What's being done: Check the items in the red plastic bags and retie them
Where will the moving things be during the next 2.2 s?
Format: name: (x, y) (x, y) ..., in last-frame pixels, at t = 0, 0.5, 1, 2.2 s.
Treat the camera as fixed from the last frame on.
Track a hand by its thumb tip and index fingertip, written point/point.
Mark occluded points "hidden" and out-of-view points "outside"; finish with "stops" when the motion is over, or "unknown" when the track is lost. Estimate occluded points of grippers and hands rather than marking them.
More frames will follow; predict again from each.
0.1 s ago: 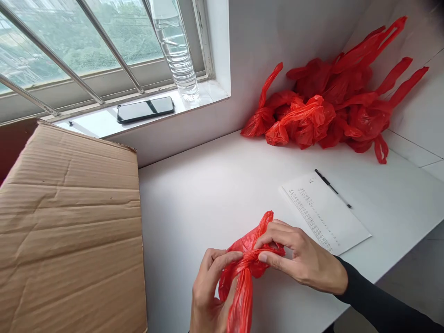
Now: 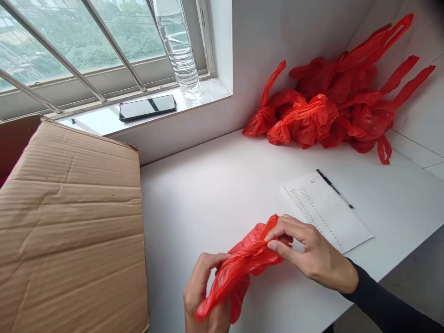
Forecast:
red plastic bag: (246, 261) (249, 262) (247, 263) (250, 273)
left hand: (229, 267)/(232, 265) (230, 259)/(233, 261) (214, 262)/(216, 256) (224, 313)/(230, 315)
right hand: (272, 242)/(271, 248) (270, 243)/(269, 247) (287, 236)/(283, 231) (264, 266)/(253, 260)

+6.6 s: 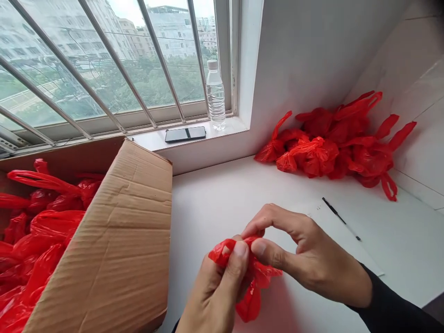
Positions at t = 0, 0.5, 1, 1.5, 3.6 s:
red plastic bag: (250, 277) (252, 281) (255, 284) (243, 269) (260, 270)
left hand: (241, 248)/(248, 256) (249, 275)/(256, 273) (227, 270)/(243, 246) unknown
right hand: (253, 249)/(245, 240) (253, 233)/(233, 234) (246, 247)/(246, 255) (274, 227)/(269, 231) unknown

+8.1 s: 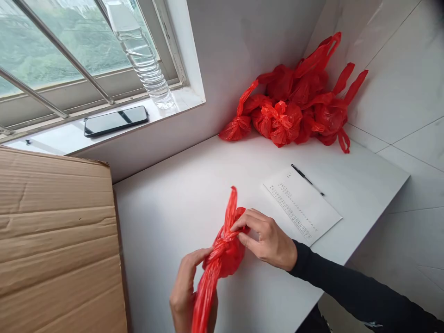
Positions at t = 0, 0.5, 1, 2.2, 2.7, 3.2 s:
red plastic bag: (226, 252) (219, 264) (219, 274) (227, 271) (217, 299) (227, 303)
left hand: (208, 271)/(211, 254) (198, 279)/(204, 263) (202, 281)/(201, 268) (181, 300)/(175, 285) outside/(196, 320) unknown
right hand: (242, 235)/(234, 236) (237, 257)/(236, 252) (251, 247)/(247, 242) (269, 234)/(268, 237) (267, 305)/(247, 314) (247, 276)/(241, 282)

